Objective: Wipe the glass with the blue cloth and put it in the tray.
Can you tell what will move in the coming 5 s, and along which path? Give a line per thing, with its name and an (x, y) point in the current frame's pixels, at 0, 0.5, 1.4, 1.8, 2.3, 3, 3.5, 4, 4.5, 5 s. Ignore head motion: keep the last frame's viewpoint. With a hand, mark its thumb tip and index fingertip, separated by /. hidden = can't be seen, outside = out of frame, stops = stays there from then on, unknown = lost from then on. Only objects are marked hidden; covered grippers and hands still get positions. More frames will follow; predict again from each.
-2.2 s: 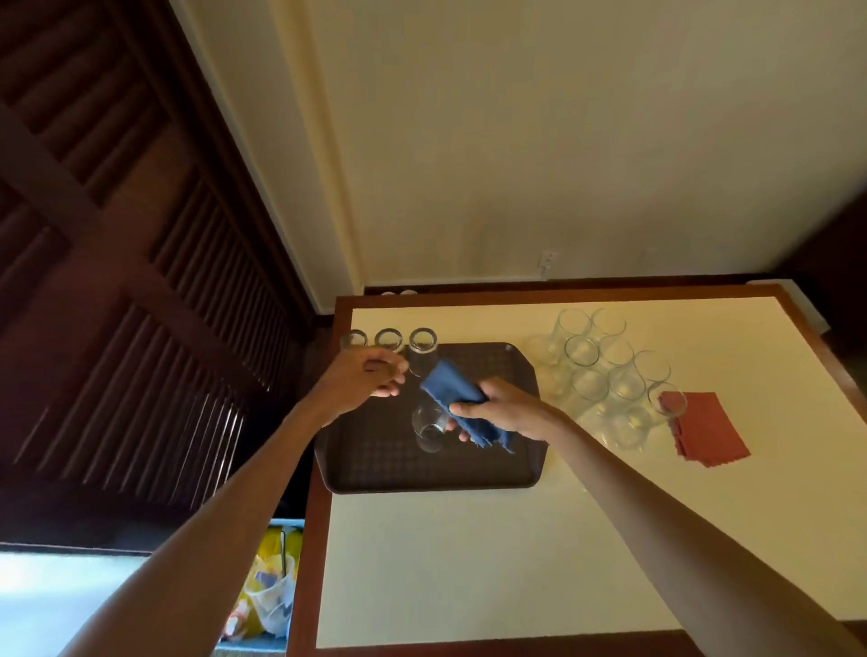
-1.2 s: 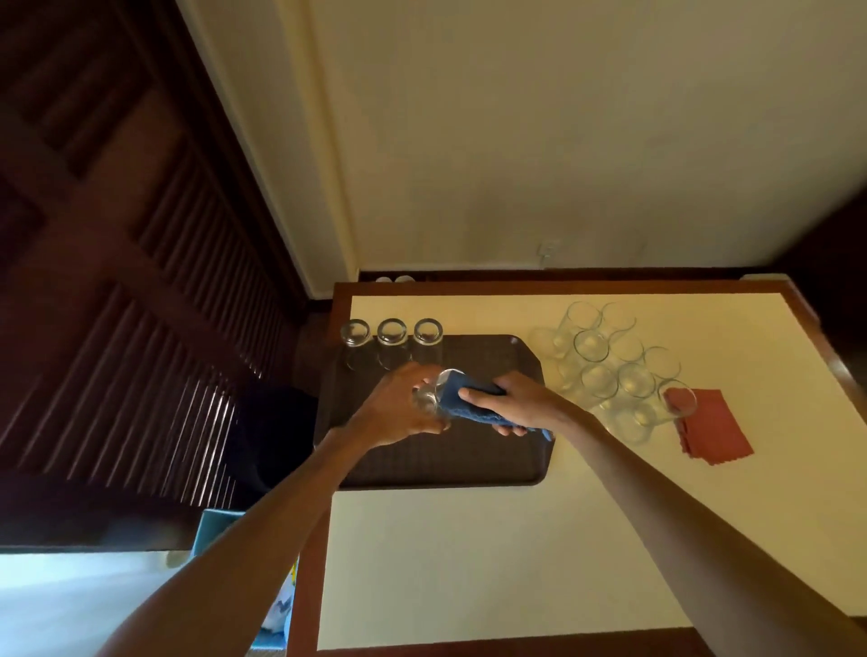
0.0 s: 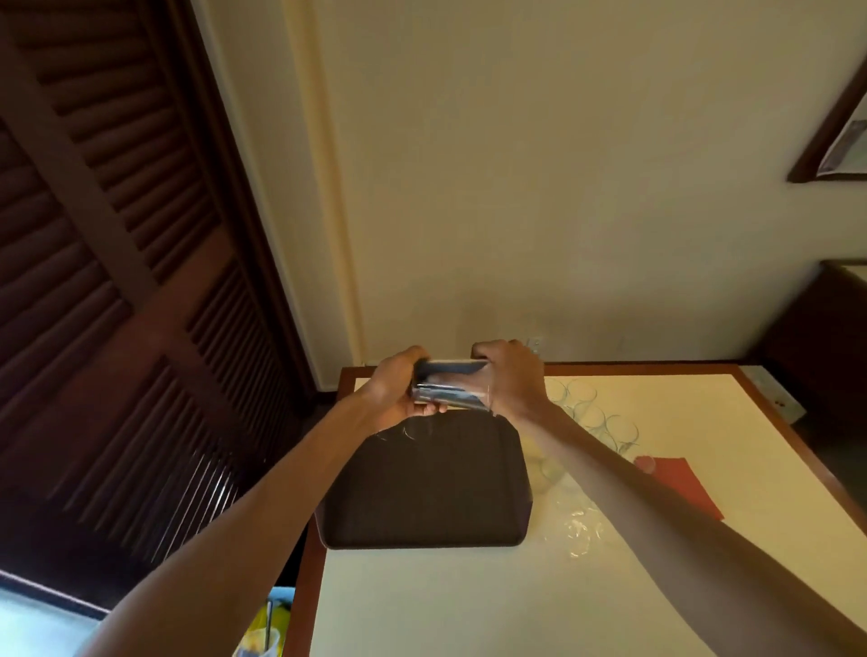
blue cloth: (452, 382) (461, 381) (460, 357) (457, 361) (452, 353) (447, 358) (441, 357) (442, 374) (440, 363) (439, 348)
clear drinking glass: (448, 383) (471, 379) (473, 358) (467, 361) (456, 364) (449, 361) (443, 358) (445, 361) (447, 355) (444, 349)
left hand: (426, 359)/(437, 374) (436, 344)/(445, 361) (452, 311)/(457, 340) (442, 312)/(447, 341) (442, 315)/(448, 347) (430, 316)/(441, 346) (416, 304)/(435, 339) (429, 312)/(436, 341) (422, 297)/(436, 333) (416, 289)/(430, 324)
right hand: (458, 379)/(477, 378) (451, 376)/(468, 394) (458, 360)/(476, 359) (457, 362)/(469, 359) (477, 345)/(476, 348) (479, 346)/(469, 345) (474, 349)/(467, 345) (425, 359)/(438, 388) (424, 343)/(441, 363) (436, 342)/(452, 353)

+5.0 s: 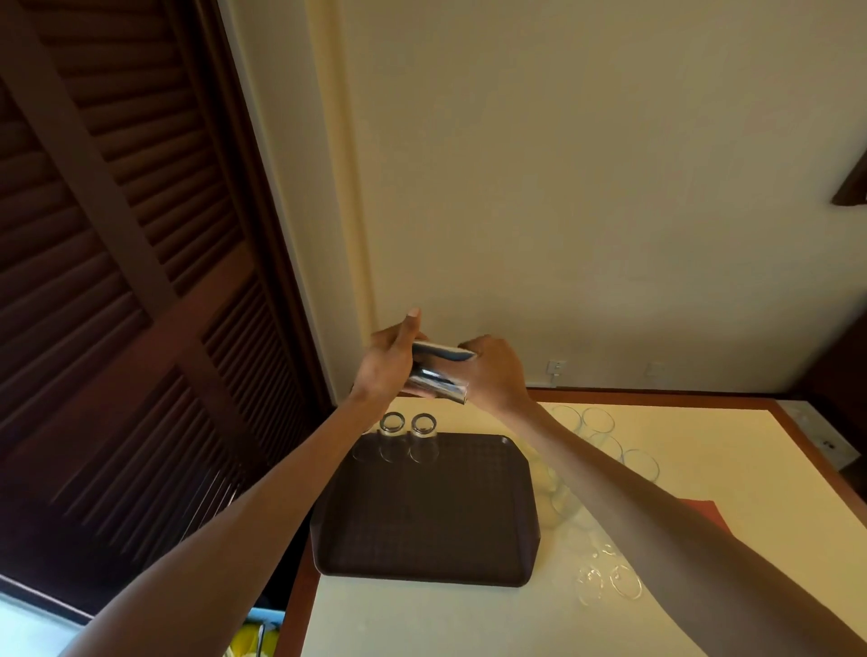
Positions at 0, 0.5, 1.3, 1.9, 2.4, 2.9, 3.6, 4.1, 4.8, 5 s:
blue cloth: (438, 370) (434, 370) (438, 386) (435, 379) (431, 368) (421, 369) (442, 373) (457, 404) (526, 435) (518, 433)
clear drinking glass: (436, 371) (430, 374) (434, 369) (433, 367) (428, 371) (420, 373) (440, 373) (439, 362) (454, 411) (459, 426)
left hand: (414, 308)/(428, 344) (417, 315)/(429, 348) (414, 309)/(427, 346) (415, 302)/(429, 340) (408, 308)/(421, 345) (409, 320)/(420, 352) (433, 329)/(436, 355) (433, 330)/(432, 328) (468, 400)/(449, 384) (478, 422)/(459, 403)
right hand: (434, 363)/(452, 375) (463, 364)/(460, 364) (414, 356)/(435, 393) (416, 356)/(438, 385) (450, 361)/(458, 363) (451, 354)/(457, 361) (429, 357)/(468, 386) (448, 382)/(440, 410) (527, 419)/(514, 423) (522, 422)/(513, 428)

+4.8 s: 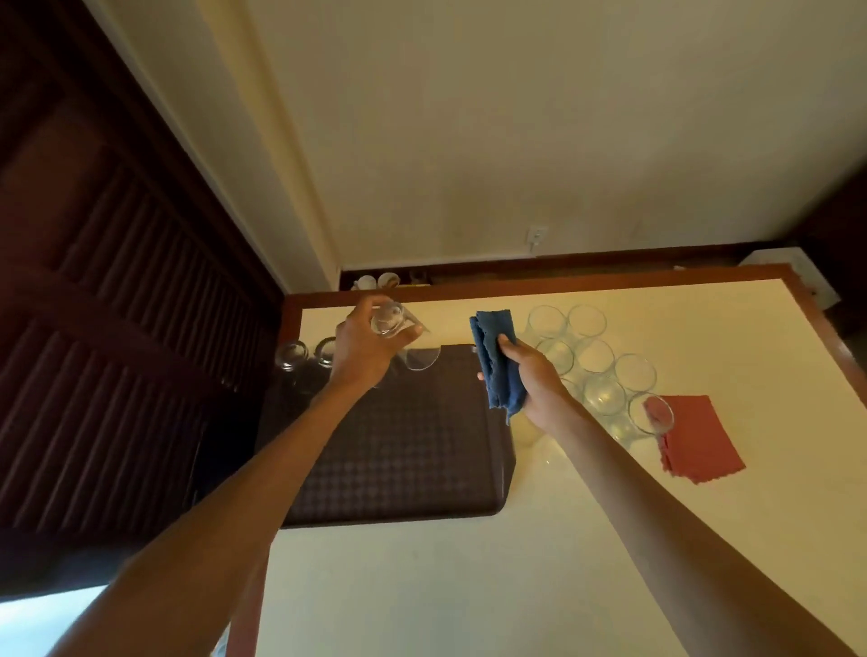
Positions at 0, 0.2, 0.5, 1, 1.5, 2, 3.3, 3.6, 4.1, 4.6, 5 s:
blue cloth: (497, 360) (488, 354) (482, 348) (478, 358) (484, 412) (572, 476) (774, 448) (750, 399) (550, 392) (422, 381) (289, 413)
clear drinking glass: (405, 336) (415, 349) (413, 358) stops
clear drinking glass: (642, 419) (642, 419) (642, 419) (642, 419) (642, 419) (642, 419) (678, 419) (685, 366) (533, 329) (336, 360) (298, 353)
left hand: (419, 326)/(393, 304) (437, 346)/(412, 322) (435, 359)/(413, 333) (429, 371)/(414, 321) (449, 354)/(451, 383) (540, 421)/(533, 431) (694, 449)/(669, 388) (714, 389)/(673, 327) (572, 360)/(518, 278) (332, 308)/(370, 324) (253, 319)/(328, 330)
right hand: (498, 340)/(482, 344) (492, 342)/(482, 345) (487, 345)/(481, 340) (473, 317)/(460, 338) (449, 388)/(463, 397) (563, 442)/(549, 439) (790, 413)/(772, 438) (761, 364)/(769, 409) (600, 335)/(561, 350) (441, 309)/(449, 377) (249, 405)/(305, 327)

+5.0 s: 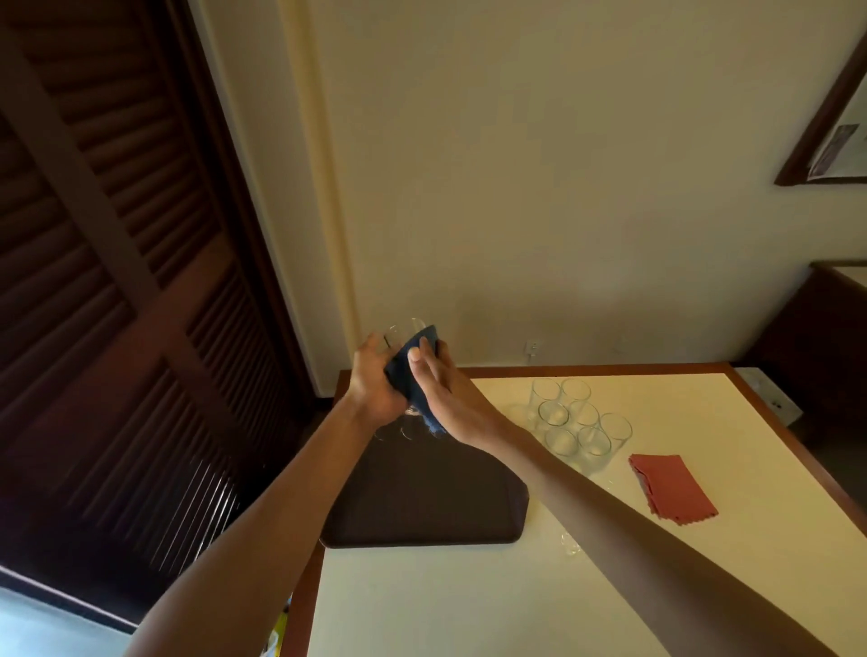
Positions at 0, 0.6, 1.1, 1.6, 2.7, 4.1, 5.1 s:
blue cloth: (412, 375) (408, 338) (406, 348) (408, 359) (432, 336) (434, 356) (439, 315)
clear drinking glass: (408, 355) (406, 346) (404, 329) (402, 330) (426, 324) (429, 320) (425, 314)
left hand: (388, 333)/(428, 340) (398, 326)/(428, 320) (388, 301)/(419, 314) (383, 280)/(400, 314) (406, 282)/(430, 301) (417, 272)/(425, 304) (403, 274)/(425, 294)
right hand: (406, 355)/(417, 337) (407, 320)/(432, 285) (408, 321)/(411, 335) (423, 315)/(395, 342) (447, 290)/(414, 316) (444, 310)/(417, 343) (447, 266)/(431, 299)

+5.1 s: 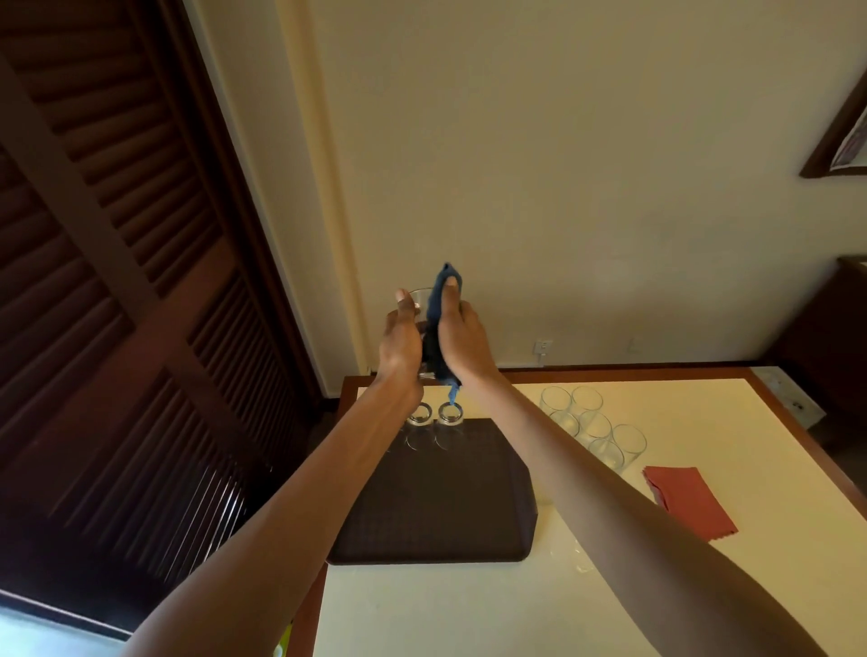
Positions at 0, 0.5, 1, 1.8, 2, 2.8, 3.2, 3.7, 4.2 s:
blue cloth: (440, 332) (430, 336) (442, 356) (467, 328) (473, 344) (461, 361) (459, 366) (478, 345) (475, 350)
clear drinking glass: (425, 331) (428, 333) (443, 327) (461, 338) (462, 334) (450, 321) (447, 310) (453, 327) (451, 325)
left hand: (402, 290)/(426, 308) (407, 293)/(427, 311) (430, 276)/(437, 307) (440, 303)/(467, 320) (443, 288)/(464, 319) (450, 279)/(441, 299) (451, 268)/(419, 274) (435, 292)/(439, 324) (435, 294)/(438, 323)
right hand: (448, 281)/(432, 314) (425, 320)/(433, 317) (450, 318)/(442, 342) (465, 308)/(467, 313) (487, 296)/(457, 337) (478, 311)/(446, 346) (482, 318)/(434, 348) (491, 305)/(464, 328) (488, 310)/(456, 338)

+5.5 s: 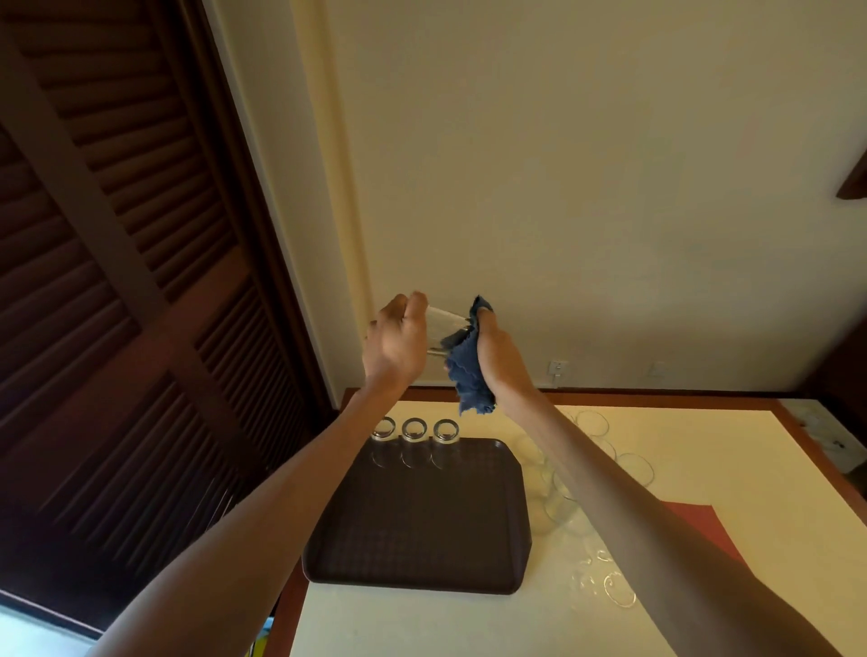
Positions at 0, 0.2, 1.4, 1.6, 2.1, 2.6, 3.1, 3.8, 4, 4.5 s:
blue cloth: (469, 359) (466, 365) (500, 477) (503, 510) (494, 515) (452, 500) (430, 465) (424, 463) (426, 470) (429, 494)
clear drinking glass: (440, 331) (437, 330) (425, 453) (421, 490) (424, 513) (418, 524) stops
left hand: (419, 298)/(424, 323) (421, 295)/(414, 322) (427, 424)/(403, 424) (435, 481)/(412, 467) (442, 536)/(423, 483) (436, 474)/(436, 480) (399, 439)/(394, 420) (408, 456)/(404, 442) (412, 456)/(413, 445) (409, 465)/(412, 448)
right hand: (477, 310)/(446, 350) (477, 320)/(445, 351) (499, 432)/(490, 451) (488, 463)/(489, 489) (488, 496)/(492, 498) (461, 492)/(467, 488) (454, 452)/(461, 432) (436, 467)/(448, 469) (436, 482)/(440, 482) (417, 499)/(415, 497)

